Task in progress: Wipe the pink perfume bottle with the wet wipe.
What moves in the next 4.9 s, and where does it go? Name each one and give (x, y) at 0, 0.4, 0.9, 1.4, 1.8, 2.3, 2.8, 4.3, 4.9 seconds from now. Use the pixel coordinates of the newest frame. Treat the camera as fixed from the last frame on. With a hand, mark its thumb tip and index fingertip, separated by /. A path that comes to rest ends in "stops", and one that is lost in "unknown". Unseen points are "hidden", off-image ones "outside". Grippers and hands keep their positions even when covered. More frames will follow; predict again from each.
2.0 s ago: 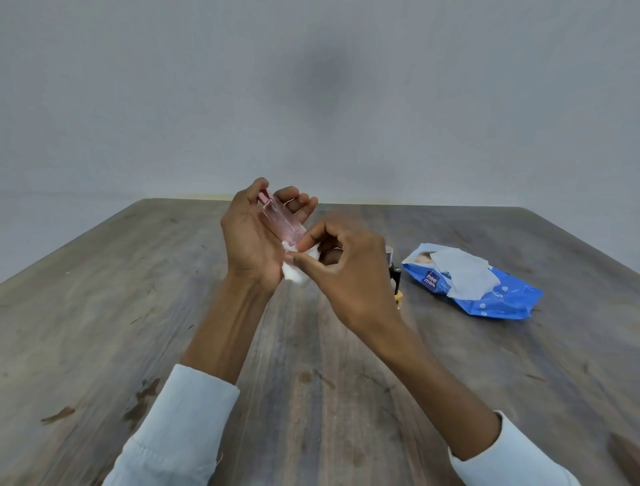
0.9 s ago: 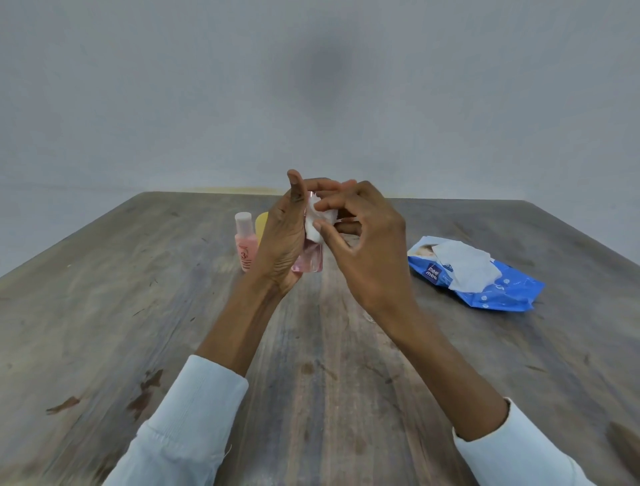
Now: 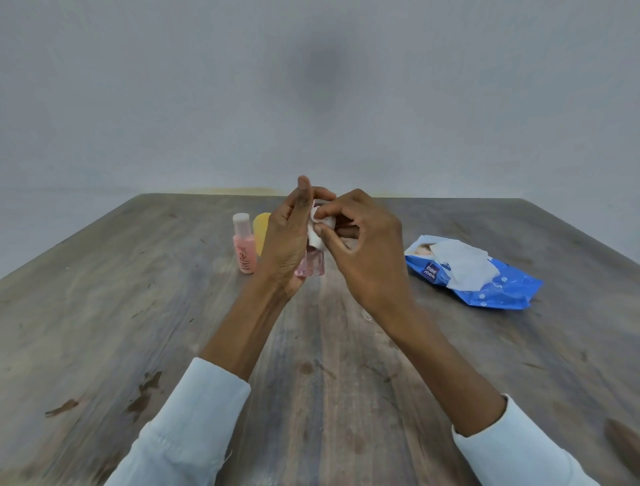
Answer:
pink glass perfume bottle: (313, 253) (276, 226) (320, 258) (284, 241) (280, 237) (281, 237) (253, 220) hidden (284, 207)
white wet wipe: (318, 226) (285, 273) (326, 229) (304, 255) (294, 257) (292, 259) (275, 245) (273, 237) (304, 222)
left hand: (301, 181)/(331, 202) (246, 172)/(279, 184) (309, 185)/(341, 205) (231, 184)/(263, 204) (225, 178)/(257, 202) (228, 175)/(260, 200) (215, 168)/(231, 189) (215, 173)/(248, 197) (294, 232)/(280, 163)
right hand: (319, 225)/(316, 215) (288, 266)/(286, 259) (328, 223)/(323, 213) (310, 257)/(312, 251) (299, 261)/(297, 256) (298, 263)/(295, 260) (275, 244)/(275, 242) (266, 236)/(274, 233) (306, 219)/(301, 222)

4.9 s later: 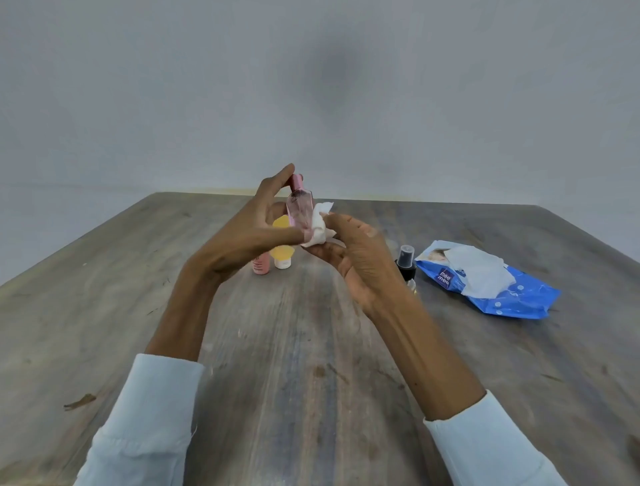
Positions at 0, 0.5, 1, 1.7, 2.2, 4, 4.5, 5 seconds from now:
pink glass perfume bottle: (301, 209) (303, 210) (305, 217) (293, 210) (311, 229) hidden hidden (314, 216)
white wet wipe: (320, 225) (322, 223) (333, 205) (304, 232) (320, 223) (341, 198) (348, 199) (334, 211)
left hand: (312, 236)/(298, 166) (327, 249)/(298, 162) (333, 259)/(304, 173) (318, 235)/(297, 174) (334, 265)/(319, 186) unknown
right hand: (322, 222)/(316, 225) (327, 219)/(327, 219) (335, 200)/(336, 197) (308, 225)/(305, 219) (320, 217)/(320, 212) (342, 198)/(343, 191) (347, 198)/(344, 193) (340, 203)/(333, 200)

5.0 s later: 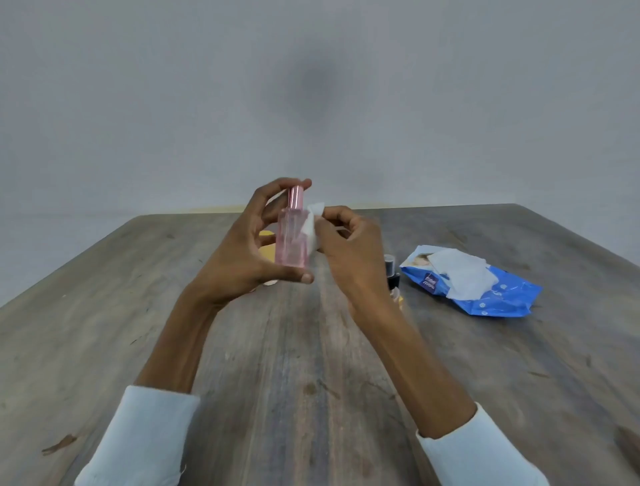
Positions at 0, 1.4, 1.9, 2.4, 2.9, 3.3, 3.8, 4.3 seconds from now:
pink glass perfume bottle: (292, 233) (300, 254) (314, 248) (313, 250) (282, 257) (273, 250) (283, 251) (282, 253)
white wet wipe: (313, 225) (302, 235) (337, 203) (328, 218) (313, 218) (303, 216) (334, 202) (295, 215)
left hand: (327, 287)/(306, 184) (314, 280)/(312, 215) (335, 282)/(315, 201) (325, 263)/(322, 223) (291, 211)/(313, 240) (280, 206)/(294, 227) (289, 222)/(291, 242) (290, 221)/(298, 237)
right hand: (318, 218)/(311, 216) (312, 235)/(299, 219) (339, 190)/(349, 184) (323, 203)/(335, 202) (306, 204)/(315, 207) (295, 215)/(300, 200) (346, 202)/(342, 190) (317, 216)/(300, 197)

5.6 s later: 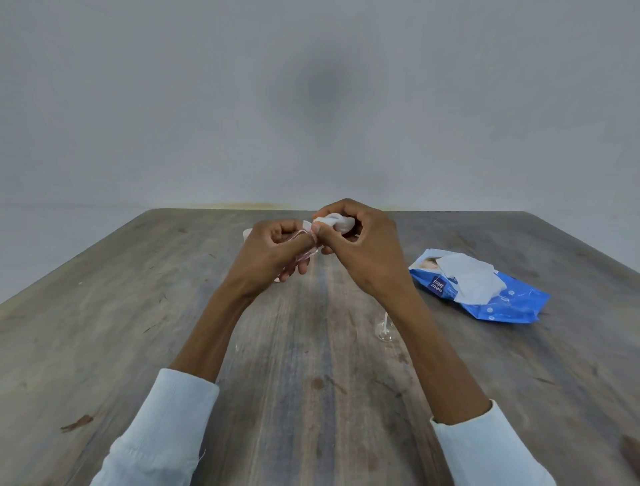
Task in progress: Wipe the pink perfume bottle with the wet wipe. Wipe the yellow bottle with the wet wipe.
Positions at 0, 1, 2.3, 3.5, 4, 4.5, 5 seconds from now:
pink glass perfume bottle: (303, 250) (285, 246) (295, 248) (305, 239) (365, 307) (357, 319) (357, 319)
white wet wipe: (331, 223) (325, 215) (336, 215) (330, 207) (340, 204) (336, 209) (332, 214)
left hand: (313, 227)/(317, 249) (310, 223)/(306, 234) (317, 233)/(299, 233) (307, 222)/(304, 233) (360, 292)/(361, 275) (318, 258)/(321, 246) (269, 240)/(272, 224)
right hand: (321, 225)/(320, 222) (325, 219)/(316, 208) (333, 205)/(334, 206) (327, 203)/(324, 198) (338, 197)/(335, 195) (335, 201)/(332, 201) (332, 206)/(328, 207)

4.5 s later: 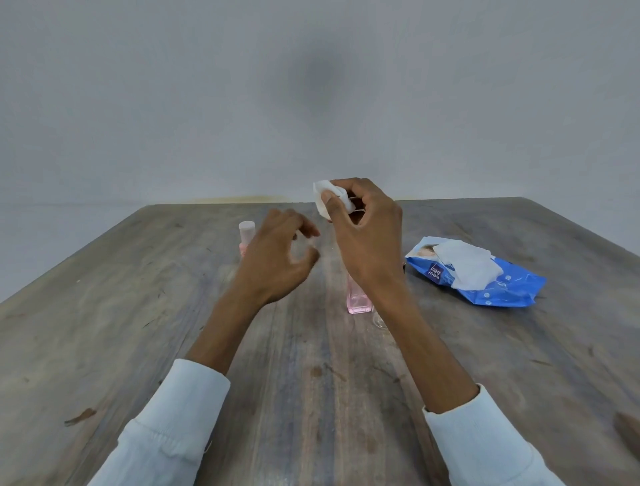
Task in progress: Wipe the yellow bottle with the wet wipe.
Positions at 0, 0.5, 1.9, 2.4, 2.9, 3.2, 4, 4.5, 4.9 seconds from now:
white wet wipe: (330, 198) (326, 203) (333, 200) (327, 219) (327, 228) (327, 225) (339, 195) (301, 214) (300, 226)
yellow bottle with white cap: (270, 242) (270, 242) (295, 240) (296, 237) (301, 223) (303, 219) (304, 235) (287, 223) (299, 231)
left hand: (314, 248)/(316, 236) (265, 232)/(268, 216) (268, 206)/(271, 208) (278, 194)/(283, 194) (310, 217)/(298, 179) (315, 274)/(297, 178) (308, 276)/(303, 199) (306, 259)/(286, 190) (310, 266)/(300, 199)
right hand: (329, 190)/(325, 190) (325, 195)/(322, 196) (334, 193)/(330, 195) (326, 219)/(319, 222) (314, 241)/(306, 241) (319, 234)/(311, 235) (336, 196)/(337, 178) (309, 231)/(300, 214) (307, 232)/(298, 222)

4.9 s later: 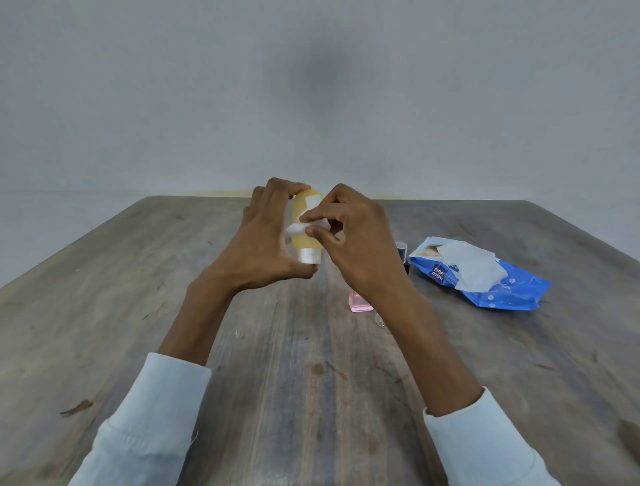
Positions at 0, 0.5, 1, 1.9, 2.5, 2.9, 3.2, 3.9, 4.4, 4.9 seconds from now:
white wet wipe: (305, 221) (315, 236) (319, 225) (332, 197) (315, 210) (335, 185) (313, 202) (347, 177) (316, 197) (324, 197)
yellow bottle with white cap: (307, 225) (306, 230) (312, 235) (326, 230) (304, 210) (323, 209) (318, 222) (320, 221) (313, 221) (301, 207)
left hand: (313, 263)/(305, 194) (317, 274)/(310, 205) (320, 274)/(315, 201) (328, 273)/(323, 192) (325, 248)/(296, 180) (340, 247)/(314, 180) (329, 262)/(313, 180) (320, 280)/(330, 188) (316, 274)/(322, 187) (311, 262)/(310, 171)
right hand: (313, 227)/(303, 217) (305, 236)/(296, 235) (314, 224)/(305, 221) (342, 198)/(332, 191) (319, 212)/(308, 207) (338, 187)/(335, 178) (319, 208)/(313, 195) (356, 179)/(349, 165) (329, 204)/(317, 194) (330, 198)/(322, 186)

